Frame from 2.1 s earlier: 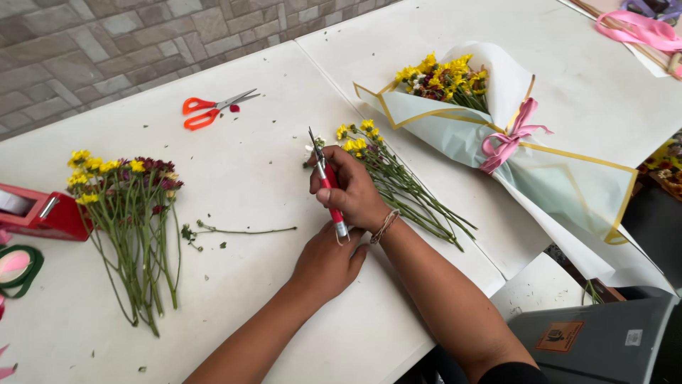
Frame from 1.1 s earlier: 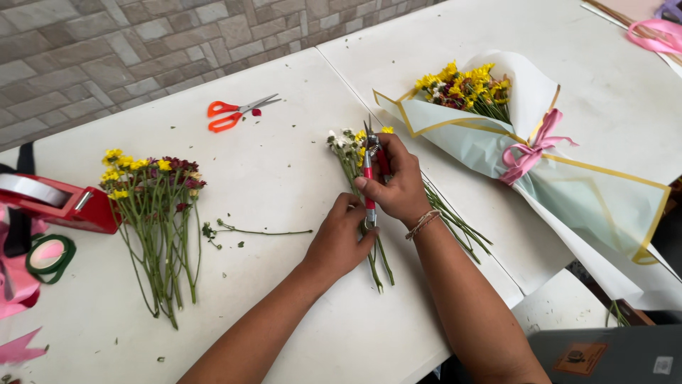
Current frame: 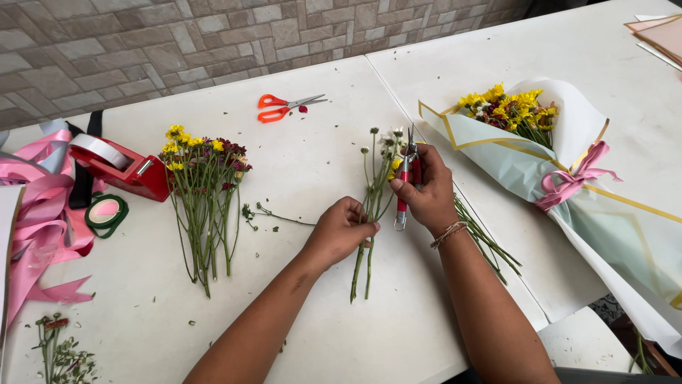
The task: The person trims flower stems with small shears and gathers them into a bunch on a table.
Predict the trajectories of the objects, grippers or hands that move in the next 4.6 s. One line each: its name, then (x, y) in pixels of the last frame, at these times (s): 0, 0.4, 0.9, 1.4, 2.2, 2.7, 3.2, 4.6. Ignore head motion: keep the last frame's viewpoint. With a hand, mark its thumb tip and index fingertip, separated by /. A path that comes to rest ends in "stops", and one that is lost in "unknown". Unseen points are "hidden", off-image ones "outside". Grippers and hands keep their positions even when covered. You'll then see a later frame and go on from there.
small red-handled shears: (407, 174) (403, 175) (406, 167) (401, 193) (408, 167) (396, 183) (397, 183) (398, 176)
branching white flower stem: (373, 203) (360, 200) (353, 198) (345, 189) (342, 181) (337, 177) (342, 186) (354, 194)
long green stem with buds: (374, 213) (367, 214) (354, 170) stops
left hand: (373, 227)/(365, 218) (365, 230)/(355, 223) (357, 215)/(338, 204) (355, 212)/(336, 201) (336, 207)/(323, 199) (336, 204)/(321, 199) (338, 220)/(328, 214) (336, 224)/(338, 218)
right hand: (393, 180)/(405, 155) (390, 183)/(400, 158) (391, 170)/(411, 151) (386, 189)/(394, 168) (390, 175)/(416, 149) (381, 196)/(397, 159) (382, 192)/(386, 160) (387, 171)/(403, 159)

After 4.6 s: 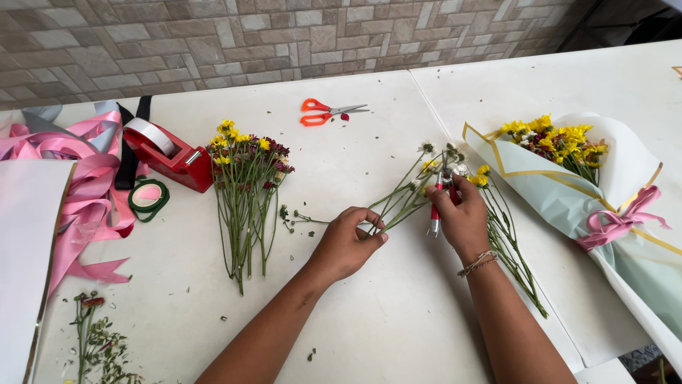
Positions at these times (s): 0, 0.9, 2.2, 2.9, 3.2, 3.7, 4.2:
small red-handled shears: (440, 195) (425, 230) (395, 280) (387, 281) (365, 274) (356, 269) (356, 268)
branching white flower stem: (396, 208) (370, 148) (369, 158) (330, 147) (290, 144) stops
left hand: (379, 237)/(380, 230) (358, 195)/(362, 190) (359, 200)/(364, 195) (336, 192)/(339, 181) (312, 172)/(313, 163) stops
right hand: (431, 189)/(446, 179) (412, 235)/(415, 185) (394, 298)/(363, 275) (383, 295)/(363, 277) (359, 282)/(342, 264) (352, 271)/(341, 255) (348, 276)/(342, 256)

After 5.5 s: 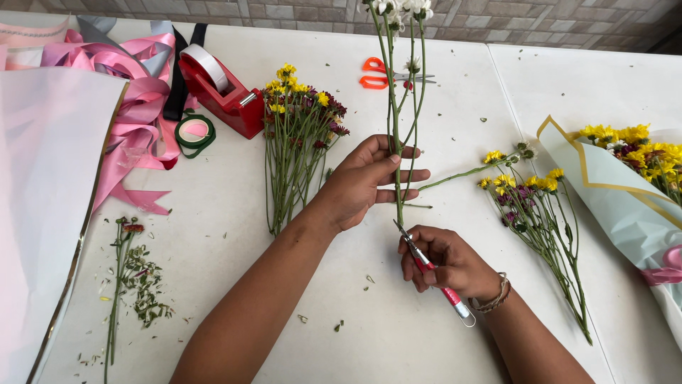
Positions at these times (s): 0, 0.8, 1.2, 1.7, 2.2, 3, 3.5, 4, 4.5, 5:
small red-handled shears: (428, 269) (427, 269) (422, 268) (422, 274) (419, 274) (416, 249) (425, 223) (426, 230) (441, 257) (429, 245)
branching white flower stem: (397, 112) (398, 112) (399, 113) (361, 89) (286, 156) (280, 149) stops
branching yellow flower stem: (565, 240) (565, 240) (565, 240) (565, 240) (565, 240) (565, 240) (565, 240) (571, 247) (526, 194) (406, 135)
left hand: (397, 159)/(405, 151) (398, 159)/(406, 151) (397, 162)/(405, 155) (353, 146)/(359, 134) (277, 180)/(270, 155) (479, 258)/(487, 232) (594, 316)/(600, 301) (630, 337)/(605, 317) (500, 258)/(498, 234) (384, 234)/(386, 210)
right hand: (426, 283)/(400, 257) (425, 281)/(401, 258) (417, 284)/(401, 266) (414, 281)/(391, 269) (413, 279)/(389, 267) (413, 237)/(400, 231) (455, 187)/(402, 210) (448, 197)/(400, 211) (439, 215)/(412, 223) (440, 231)/(399, 229)

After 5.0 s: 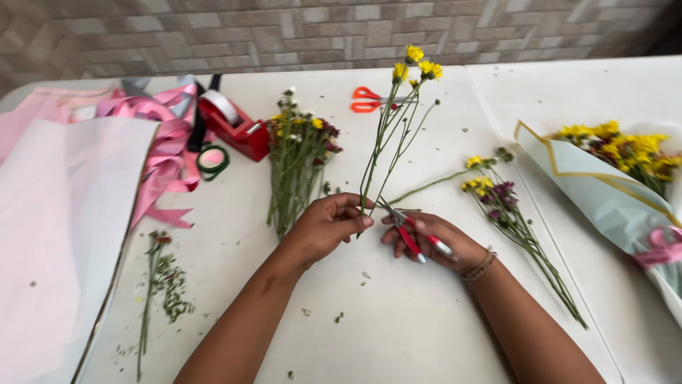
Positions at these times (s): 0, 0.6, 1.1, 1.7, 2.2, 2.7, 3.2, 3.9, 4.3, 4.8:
small red-handled shears: (411, 235) (400, 270) (395, 271) (404, 268) (371, 276) (370, 275) (371, 275) (388, 281) stops
branching yellow flower stem: (386, 144) (352, 166) (360, 169) (320, 163) (300, 175) (298, 176) (294, 174) (307, 169) stops
left hand: (367, 224)/(370, 206) (359, 241)/(361, 232) (361, 247)/(363, 238) (346, 225)/(347, 219) (348, 219)/(344, 219) (348, 220)/(345, 219) (346, 219)/(345, 219) (345, 225)/(344, 222) stops
right hand: (418, 219)/(386, 224) (396, 295)/(372, 257) (393, 292)/(368, 265) (396, 278)/(374, 266) (366, 284)/(358, 266) (366, 282)/(357, 263) (363, 285)/(362, 267) (385, 294)/(364, 270) (383, 298)/(363, 276) (382, 298)/(362, 278)

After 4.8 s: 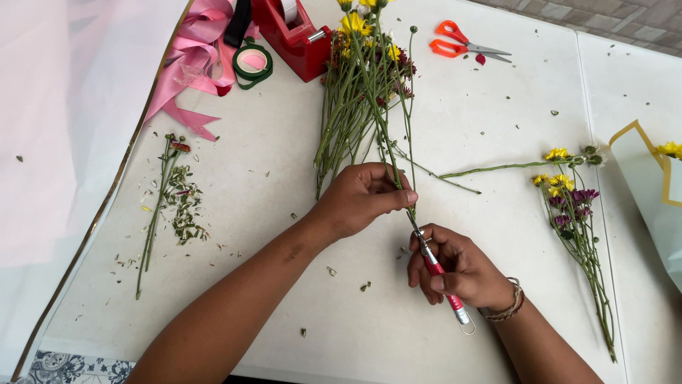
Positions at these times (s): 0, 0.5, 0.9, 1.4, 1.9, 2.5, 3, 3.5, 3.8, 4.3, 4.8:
small red-handled shears: (437, 272) (438, 279) (437, 277) (440, 276) (441, 285) (485, 329) (501, 327) (479, 317) stops
long green stem with buds: (514, 165) (514, 165) (514, 165) (514, 165) (514, 165) (514, 165) (514, 165) (514, 165) (514, 165) (558, 161) (545, 159)
branching yellow flower stem: (384, 112) (382, 99) (341, 85) (326, 86) stops
slender yellow flower stem: (578, 245) (578, 245) (578, 245) (578, 245) (578, 245) (578, 245) (586, 248) (544, 225) (529, 207) (546, 160) (512, 153)
purple flower stem: (589, 261) (589, 261) (589, 261) (589, 261) (589, 261) (589, 261) (589, 261) (589, 261) (589, 261) (584, 238) (552, 232)
left hand: (412, 199)/(410, 194) (399, 183)/(400, 176) (329, 128)/(319, 141) (319, 131)/(312, 120) (472, 192)/(474, 175) (610, 298)/(624, 293) (646, 308)/(625, 301) (578, 257)/(581, 220) (558, 243)/(545, 201) (521, 199)/(527, 192) (496, 181)/(497, 175)
right hand: (434, 288)/(410, 256) (433, 295)/(407, 263) (432, 293)/(406, 263) (433, 285)/(409, 262) (438, 297)/(413, 276) (491, 344)/(481, 341) (502, 334)/(492, 341) (479, 331)/(464, 323) (476, 330)/(460, 321) stops

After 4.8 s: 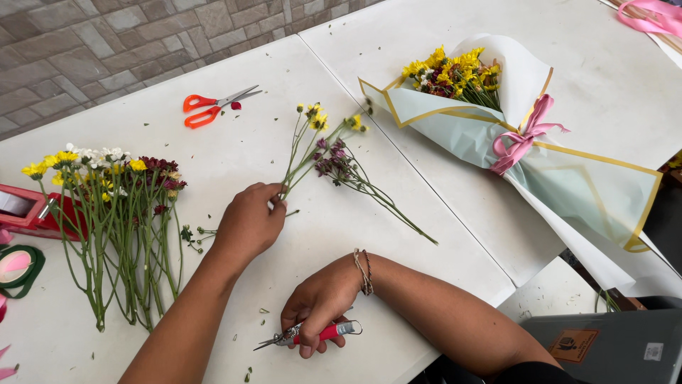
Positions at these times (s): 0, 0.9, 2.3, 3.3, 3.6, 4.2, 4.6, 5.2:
small red-handled shears: (309, 334) (306, 330) (299, 235) (301, 284) (300, 284) (292, 283) (258, 294) (259, 291)
long green stem with buds: (320, 149) (304, 150) (292, 155) stops
slender yellow flower stem: (296, 162) (287, 150) (243, 195) (238, 174) (238, 177) (176, 173) (154, 174) (156, 180)
purple flower stem: (373, 192) (307, 200) (314, 185) stops
left hand: (280, 203)/(287, 193) (272, 199)/(273, 194) (229, 240)/(233, 227) (233, 237)/(239, 220) (234, 239)/(241, 223) (191, 220)/(192, 207) (184, 212)/(176, 213) (186, 216)/(176, 216)
right hand: (307, 352)/(307, 347) (304, 348)/(297, 345) (279, 242)/(286, 201) (297, 304)/(274, 289) (296, 304)/(273, 286) (283, 299)/(262, 283) (248, 304)/(241, 280) (249, 300)/(245, 275)

